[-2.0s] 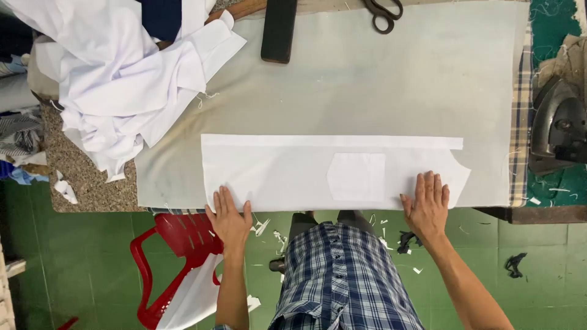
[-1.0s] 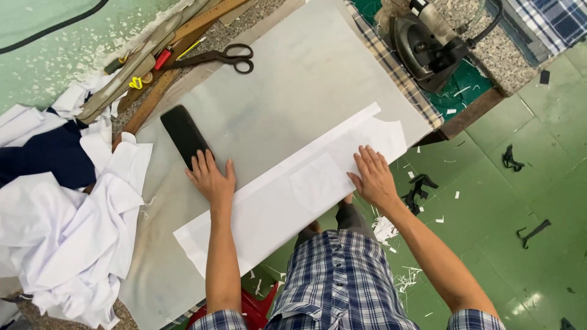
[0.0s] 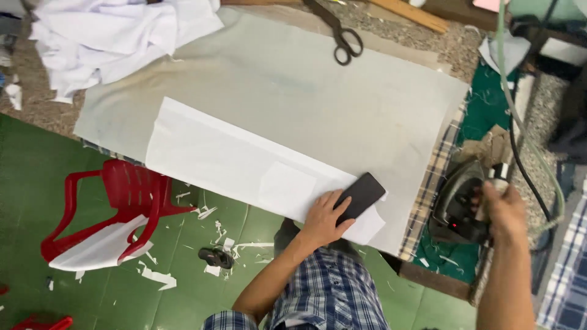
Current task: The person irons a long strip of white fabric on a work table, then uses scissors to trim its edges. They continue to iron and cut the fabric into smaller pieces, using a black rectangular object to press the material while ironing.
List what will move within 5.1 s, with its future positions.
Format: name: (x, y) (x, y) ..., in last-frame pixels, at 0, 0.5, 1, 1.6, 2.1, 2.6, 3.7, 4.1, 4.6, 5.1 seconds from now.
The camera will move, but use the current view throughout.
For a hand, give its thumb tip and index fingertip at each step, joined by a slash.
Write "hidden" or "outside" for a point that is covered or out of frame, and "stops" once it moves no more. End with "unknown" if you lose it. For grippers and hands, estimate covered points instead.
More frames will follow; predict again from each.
black rectangular pressing block: (358, 198) (351, 208) (351, 208) (351, 208) (351, 208) (329, 182) (207, 130) (203, 127) (203, 127) (230, 133)
steam iron: (468, 204) (399, 164) (254, 144) (215, 117) (214, 119) (217, 118) (168, 100) (164, 98) (160, 97) (156, 96)
left hand: (353, 220)/(350, 197) (212, 140)/(208, 122) (213, 140)/(205, 119) (172, 116)/(158, 101) (253, 168)/(254, 163) (346, 183)/(348, 193) (210, 125)/(209, 123) (177, 140)/(150, 140) (179, 140)/(152, 141) (265, 155)/(266, 137)
right hand: (485, 185)/(491, 182) (393, 157)/(408, 136) (227, 144)/(235, 126) (188, 115)/(195, 98) (186, 115)/(194, 99) (184, 115)/(201, 105) (139, 98)/(154, 89) (138, 97)/(152, 88) (133, 97)/(149, 87) (131, 95)/(146, 87)

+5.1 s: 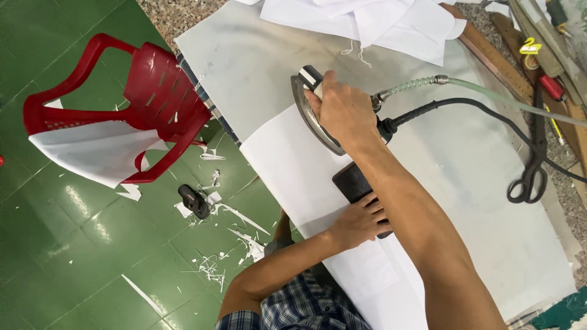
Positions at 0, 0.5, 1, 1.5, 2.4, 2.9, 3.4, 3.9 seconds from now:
black rectangular pressing block: (364, 198) (358, 182) (358, 181) (323, 127) (316, 117) (313, 119) (316, 119) (391, 105)
steam iron: (329, 112) (320, 99) (319, 92) (412, 136) (423, 190) (464, 213) stops
left hand: (376, 238)/(393, 225) (370, 211)/(380, 197) (352, 188)/(372, 195) (333, 146)/(337, 123) (335, 137)/(344, 120) (306, 204)/(290, 178) (315, 150)/(304, 123) (372, 127)/(387, 112)
right hand: (308, 95)/(329, 96) (298, 81)/(320, 80) (293, 69)/(316, 68) (417, 112)/(436, 115) (428, 176)/(446, 169) (429, 231)/(465, 211) (446, 226)/(464, 211) (452, 240)/(485, 231)

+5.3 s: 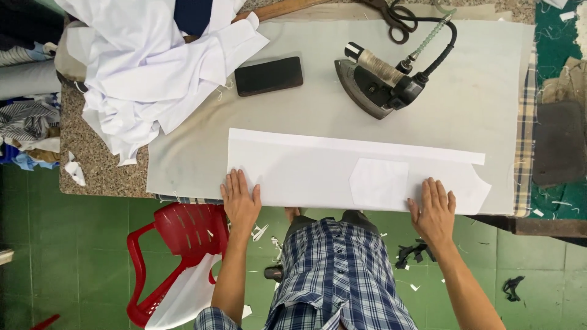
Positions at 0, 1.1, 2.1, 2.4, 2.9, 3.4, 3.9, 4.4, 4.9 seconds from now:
black rectangular pressing block: (269, 76) (269, 76) (278, 151) (219, 141) (215, 149) (215, 149) hidden hidden hidden
steam iron: (374, 84) (374, 84) (403, 99) (394, 100) (298, 137) (324, 136) (341, 138) (342, 139) (355, 139)
white shirt panel with pocket: (353, 176) (314, 178) stops
left hand: (258, 185)/(240, 171) (299, 134)/(284, 112) (290, 163)/(278, 148) (232, 149)/(217, 140) (384, 169)/(365, 158) (460, 175)/(429, 163) (470, 175)/(439, 160) (460, 171)/(425, 159) (463, 171)/(430, 159)
right hand: (409, 199)/(424, 182) (380, 104)/(389, 66) (388, 91)/(396, 73) (373, 92)/(386, 75) (278, 141)/(274, 124) (303, 143)/(313, 133) (319, 142)/(328, 131) (320, 145)/(329, 132) (333, 143)/(344, 132)

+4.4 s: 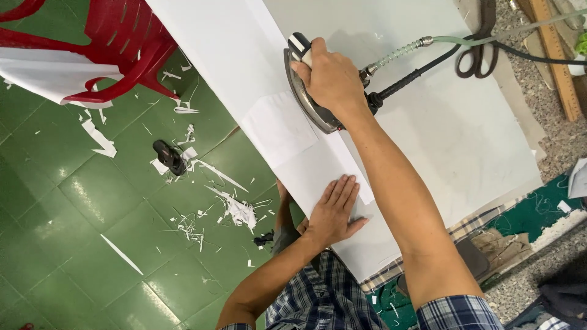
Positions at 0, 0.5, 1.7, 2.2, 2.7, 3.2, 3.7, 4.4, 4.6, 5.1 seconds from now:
black rectangular pressing block: hidden hidden hidden hidden outside (261, 33) (310, 101) (304, 80) (297, 58) (328, 130)
steam iron: (321, 86) (330, 103) (355, 152) (357, 155) (359, 156) (357, 156) (368, 193) (369, 188) (360, 160) (359, 199)
left hand: (367, 219)/(357, 183) (369, 221)/(360, 187) (372, 238)/(371, 210) (332, 217)/(331, 207) outside (256, 57)/(283, 28) (295, 116)/(332, 109) (287, 98)/(325, 84) (279, 71)/(320, 62) (314, 146)/(341, 142)
right hand: (296, 61)/(318, 62) (309, 78)/(329, 81) (337, 132)/(358, 137) (338, 139)/(358, 141) (336, 145)/(361, 143) (335, 147)/(359, 140) (353, 186)/(370, 186) (358, 177)/(373, 177) (353, 134)/(369, 145) (382, 180)/(378, 200)

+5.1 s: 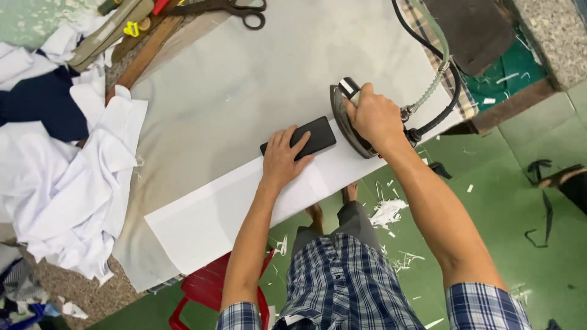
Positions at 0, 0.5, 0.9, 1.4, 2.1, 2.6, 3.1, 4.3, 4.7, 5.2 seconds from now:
black rectangular pressing block: (299, 142) (307, 146) (355, 118) (364, 108) (288, 130) (266, 141) (240, 122) hidden hidden hidden
steam iron: (364, 119) (382, 117) (399, 73) (391, 31) (391, 26) stops
large black scissors: (223, 6) (223, 6) (223, 6) (223, 6) (214, 3) (223, 6) (417, 102) (456, 124) stops
left hand: (312, 155)/(310, 133) (314, 156)/(314, 134) (360, 137)/(359, 115) (366, 133)/(367, 111) (306, 145)/(306, 117) (279, 150)/(283, 119) (253, 133)/(240, 107) (402, 137)/(383, 137) stops
right hand: (344, 102)/(364, 105) (366, 97)/(386, 102) (385, 49)/(406, 51) (394, 68)/(400, 25) (257, 16)/(241, 0) (259, 22)/outside (421, 147)/(431, 119) (497, 129)/(510, 134) (485, 127)/(481, 130) (492, 134)/(493, 133)

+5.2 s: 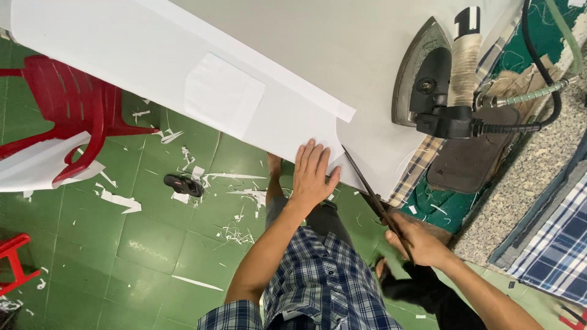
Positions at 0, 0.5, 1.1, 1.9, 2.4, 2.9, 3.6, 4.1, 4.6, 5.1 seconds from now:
large black scissors: (376, 200) (372, 193) (359, 194) (355, 188) (345, 187) (340, 182) (337, 175) (332, 172) (323, 151) (319, 149)
left hand: (339, 166)/(329, 149) (339, 166)/(329, 148) (330, 154)/(330, 152) (330, 157)/(331, 152) (328, 156)/(328, 153) (325, 156)/(325, 152) (323, 156)/(323, 152) (319, 155)/(320, 152) (318, 155)/(318, 152) (314, 153)/(314, 151)
right hand: (385, 233)/(386, 233) (379, 226)/(384, 229) (370, 234)/(359, 231) (359, 226)/(359, 227) (340, 229)/(341, 236) (337, 221)/(332, 223) (333, 215)/(326, 222) (329, 211)/(317, 215) (317, 191)/(306, 197) (307, 189)/(299, 192)

